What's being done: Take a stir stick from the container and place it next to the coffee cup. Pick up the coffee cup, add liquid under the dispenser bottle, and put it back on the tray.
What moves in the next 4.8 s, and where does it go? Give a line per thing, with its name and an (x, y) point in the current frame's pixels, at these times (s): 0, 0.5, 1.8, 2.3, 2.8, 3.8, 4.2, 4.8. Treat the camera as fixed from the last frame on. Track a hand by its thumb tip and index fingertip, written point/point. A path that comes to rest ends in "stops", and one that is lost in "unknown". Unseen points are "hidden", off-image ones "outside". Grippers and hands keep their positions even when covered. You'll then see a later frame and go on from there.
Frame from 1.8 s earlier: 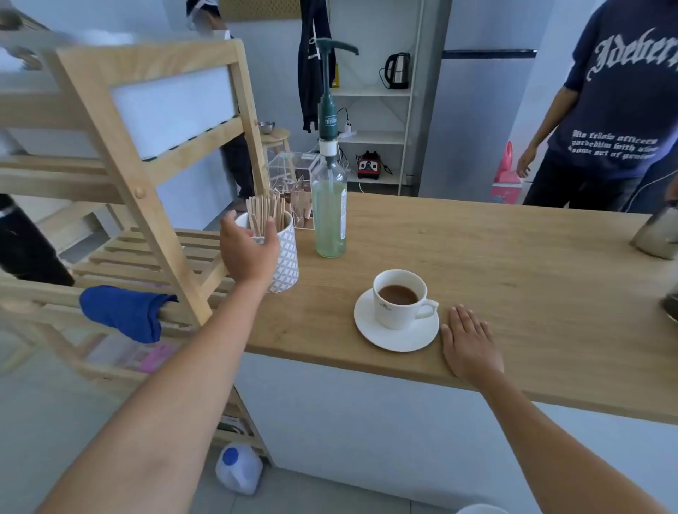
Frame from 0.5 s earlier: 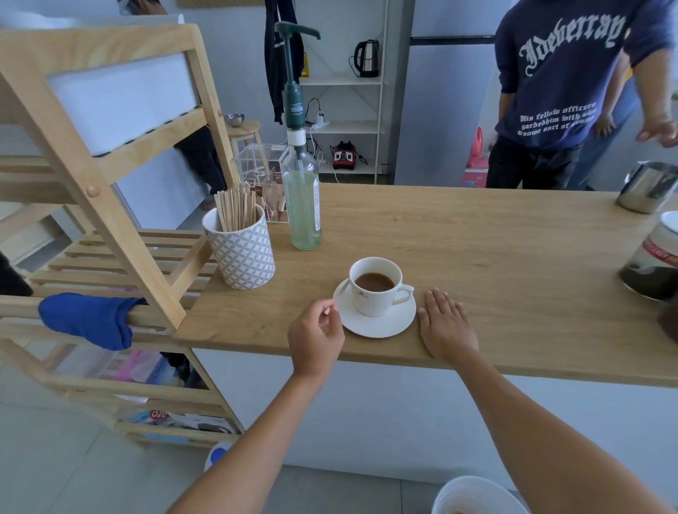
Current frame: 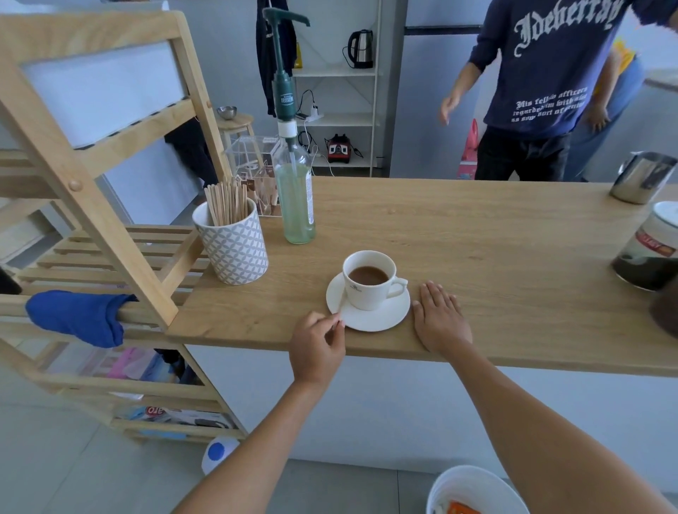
wooden stir stick: (341, 304) (329, 239) stops
white coffee cup: (369, 281) (369, 281) (358, 235) (349, 230) (350, 230) (340, 176) (325, 115) (310, 70)
white saucer: (368, 302) (368, 302) (359, 254) (351, 248) stops
left hand: (341, 322)/(341, 311) (338, 253)/(323, 280) (341, 224)/(331, 245) (335, 221)/(324, 238) (308, 206)/(325, 224) (305, 158)/(325, 168) (284, 113)/(301, 120) outside/(249, 19)
right hand: (417, 301)/(425, 283) (420, 265)/(423, 285) (379, 233)/(384, 248) (371, 229)/(376, 243) (381, 214)/(374, 229) (369, 162)/(357, 181) (358, 94)/(343, 118) (347, 44)/(334, 68)

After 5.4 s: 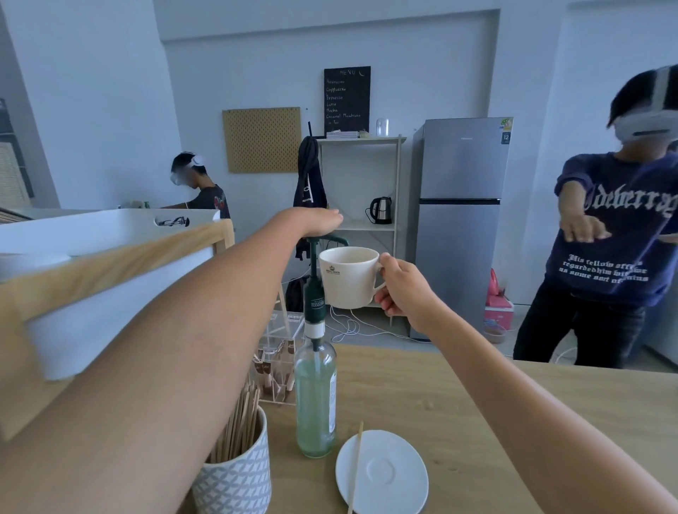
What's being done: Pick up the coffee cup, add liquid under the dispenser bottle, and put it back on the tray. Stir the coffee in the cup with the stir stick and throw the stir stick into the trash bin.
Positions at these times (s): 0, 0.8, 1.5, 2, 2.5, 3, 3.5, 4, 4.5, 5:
wooden stir stick: (356, 467) (356, 467) (356, 467) (356, 467) (356, 467) (356, 467) (356, 467) (356, 467) (352, 493) (402, 437)
white coffee cup: (349, 277) (347, 281) (348, 288) (358, 321) (377, 402) (381, 445) (384, 452) stops
left hand: (336, 218)/(332, 216) (336, 228)/(334, 230) (305, 187)/(315, 219) (308, 297)/(333, 326) (331, 371)/(356, 403) (338, 409)/(364, 443) (344, 410)/(364, 439) (322, 481)/(305, 461) (322, 492)/(307, 461) (322, 492)/(306, 461)
right hand: (385, 254)/(371, 272) (385, 259)/(372, 278) (387, 267)/(372, 286) (395, 310)/(384, 326) (412, 396)/(406, 413) (415, 451)/(410, 468) (414, 453)/(411, 476) (365, 512)/(357, 480) (350, 500)/(348, 490) (418, 388)/(417, 398)

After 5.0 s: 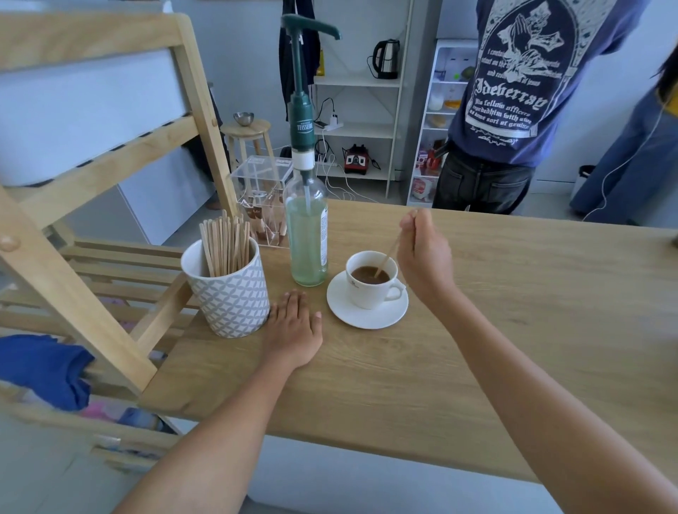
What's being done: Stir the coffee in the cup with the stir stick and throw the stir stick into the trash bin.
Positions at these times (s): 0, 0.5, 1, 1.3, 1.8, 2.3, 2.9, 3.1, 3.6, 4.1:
wooden stir stick: (389, 254) (378, 263) (371, 266) (377, 255) (380, 253) (373, 247) (373, 255) (389, 245) (405, 262) (419, 272)
right hand: (410, 216)/(407, 229) (391, 219)/(389, 230) (384, 215)/(384, 229) (399, 207)/(396, 221) (399, 216)/(397, 230) (393, 210)/(388, 222) (391, 216)/(383, 230) (423, 212)/(408, 220) (443, 272)/(439, 267) (460, 276)/(452, 267)

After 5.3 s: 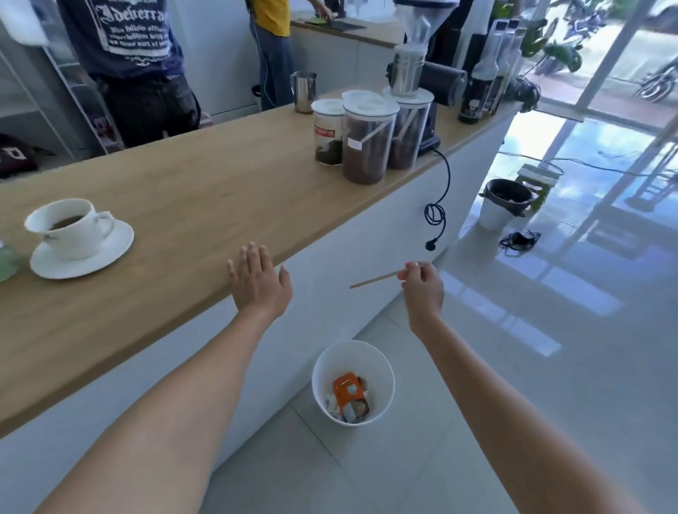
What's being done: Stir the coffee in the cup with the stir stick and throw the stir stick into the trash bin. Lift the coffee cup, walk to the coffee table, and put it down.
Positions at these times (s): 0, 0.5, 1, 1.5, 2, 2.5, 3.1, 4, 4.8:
wooden stir stick: (377, 279) (361, 334) hidden hidden hidden hidden hidden hidden hidden
white coffee cup: (68, 229) (68, 229) (68, 229) (68, 229) (68, 229) (68, 229) (68, 229) (77, 220) (215, 182)
white saucer: (83, 249) (83, 249) (83, 249) (83, 249) (83, 249) (83, 249) (83, 249) (92, 241) (219, 205)
left hand: (280, 268)/(257, 248) (277, 274)/(255, 252) (279, 277)/(257, 253) (242, 258)/(221, 235) (88, 266)/(56, 253) (21, 240)/outside (12, 196)/(28, 240) (44, 209)/(50, 245) (170, 189)/(185, 205)
right hand: (415, 266)/(404, 267) (370, 316)/(368, 319) (384, 340)/(390, 326) (315, 269)/(327, 242) (195, 230)/(201, 204) (117, 199)/(142, 191) (102, 215)/(137, 227) (96, 210)/(116, 223) (230, 176)/(242, 194)

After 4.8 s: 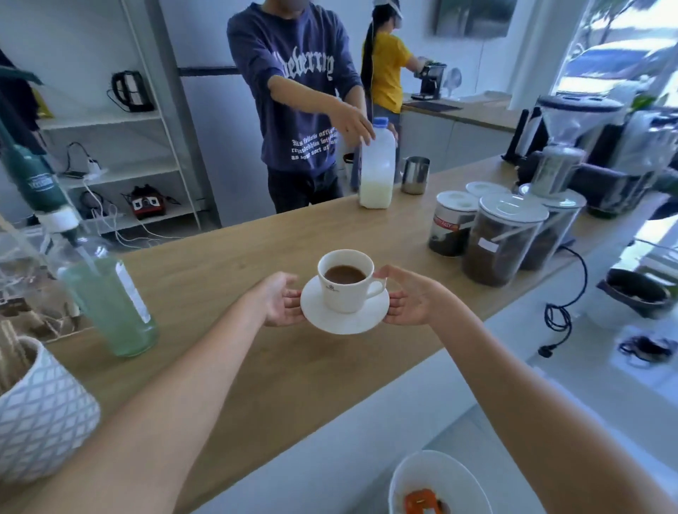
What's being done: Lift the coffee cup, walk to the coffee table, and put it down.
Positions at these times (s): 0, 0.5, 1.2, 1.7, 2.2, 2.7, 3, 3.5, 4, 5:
white coffee cup: (345, 281) (561, 339) outside hidden hidden hidden hidden hidden hidden hidden
white saucer: (344, 304) (548, 364) outside outside hidden hidden hidden hidden hidden hidden
left hand: (299, 281)/(309, 297) (503, 350)/(502, 349) outside outside unknown
right hand: (367, 282)/(370, 296) (610, 353)/(592, 368) outside unknown

